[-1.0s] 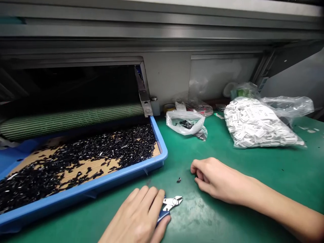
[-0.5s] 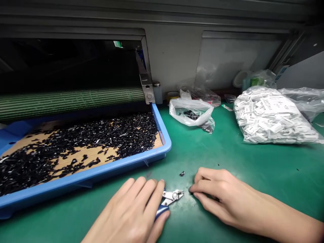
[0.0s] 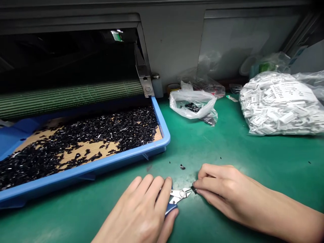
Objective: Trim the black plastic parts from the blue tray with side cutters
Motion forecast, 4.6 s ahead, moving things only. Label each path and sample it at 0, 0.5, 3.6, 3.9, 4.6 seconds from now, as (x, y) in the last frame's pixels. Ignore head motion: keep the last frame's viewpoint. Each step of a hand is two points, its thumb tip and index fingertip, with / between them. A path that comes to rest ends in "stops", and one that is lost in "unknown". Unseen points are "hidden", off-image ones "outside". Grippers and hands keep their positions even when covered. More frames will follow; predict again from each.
blue-handled side cutters: (175, 197) (179, 194) hidden hidden (165, 201)
small black plastic part: (194, 190) (193, 191) (173, 201) (173, 203) (173, 200)
left hand: (171, 205)/(172, 183) (176, 200)/(171, 190) unknown
right hand: (200, 189)/(193, 195) (200, 192)/(202, 204) (175, 204)/(169, 207) (175, 204)/(169, 209) (178, 201)/(179, 208)

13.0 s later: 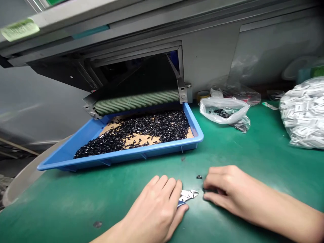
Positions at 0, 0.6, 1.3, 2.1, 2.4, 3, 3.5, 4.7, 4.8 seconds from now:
blue-handled side cutters: (183, 196) (181, 193) (183, 190) (179, 186) (180, 206) (192, 196) (196, 192) hidden hidden
small black plastic part: (205, 191) (198, 188) (197, 189) (198, 187) (198, 187) (198, 187) (198, 187) hidden hidden
small black plastic part: hidden hidden hidden (209, 178) (205, 179) (208, 191) (208, 191) hidden hidden
left hand: (184, 204)/(182, 187) (182, 199)/(181, 186) (183, 196)/(182, 183) (179, 191)/(175, 184) (176, 210)/(177, 200) (190, 203)/(188, 189) (195, 198)/(188, 190) unknown
right hand: (204, 189)/(210, 194) (203, 186)/(202, 195) (201, 187)/(205, 200) (208, 178)/(204, 178) (206, 181)/(212, 191) (210, 195)/(208, 196) (213, 192)/(212, 201) (133, 145)/(130, 149) (133, 149)/(134, 149)

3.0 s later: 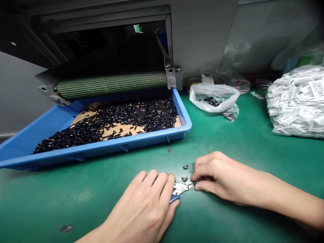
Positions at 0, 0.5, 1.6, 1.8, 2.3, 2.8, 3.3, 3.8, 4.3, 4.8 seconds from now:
blue-handled side cutters: (177, 190) (182, 185) hidden hidden (145, 195) (139, 186) (144, 184) (141, 180) (151, 192) (157, 193)
left hand: (175, 198)/(174, 183) (180, 193)/(174, 184) unknown
right hand: (196, 187)/(194, 188) (199, 184)/(198, 194) (112, 137)/(108, 142) (112, 142)/(114, 142) (133, 137)/(128, 138) (166, 177)/(161, 177) (169, 190)/(171, 190) (169, 192)/(172, 193) (168, 192)/(175, 196) (170, 199)/(174, 198)

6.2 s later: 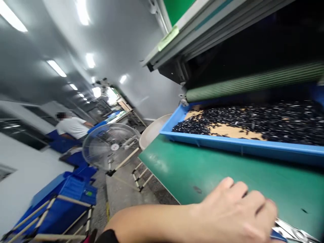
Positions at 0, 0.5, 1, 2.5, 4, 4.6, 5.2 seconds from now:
blue-handled side cutters: (283, 232) (288, 233) (293, 233) (301, 218) (319, 224) (293, 205) (292, 203)
left hand: outside/(262, 212) (258, 221)/(254, 219) (295, 240)/(294, 216) (299, 223)/(290, 205) (317, 228)/(295, 209) (289, 209)/(284, 194) (292, 208)/(287, 197)

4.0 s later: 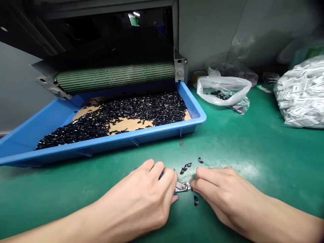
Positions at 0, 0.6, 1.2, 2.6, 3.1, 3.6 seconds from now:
blue-handled side cutters: (179, 188) (167, 184) (164, 184) (178, 185) (173, 191) (173, 182)
small black plastic part: (192, 187) (181, 180) (183, 183) (199, 196) stops
small black plastic part: (189, 165) (190, 165) hidden (192, 181) (195, 185) (194, 186)
left hand: (177, 193)/(169, 185) (164, 191)/(164, 177) (162, 192)/(163, 180) (178, 191)/(176, 171) (172, 197)/(167, 187) (172, 192)/(169, 175)
right hand: (206, 189)/(197, 198) (194, 166)/(192, 170) (188, 183)/(183, 187) (196, 182)/(196, 191) (200, 181)/(198, 190) (195, 171)/(190, 176)

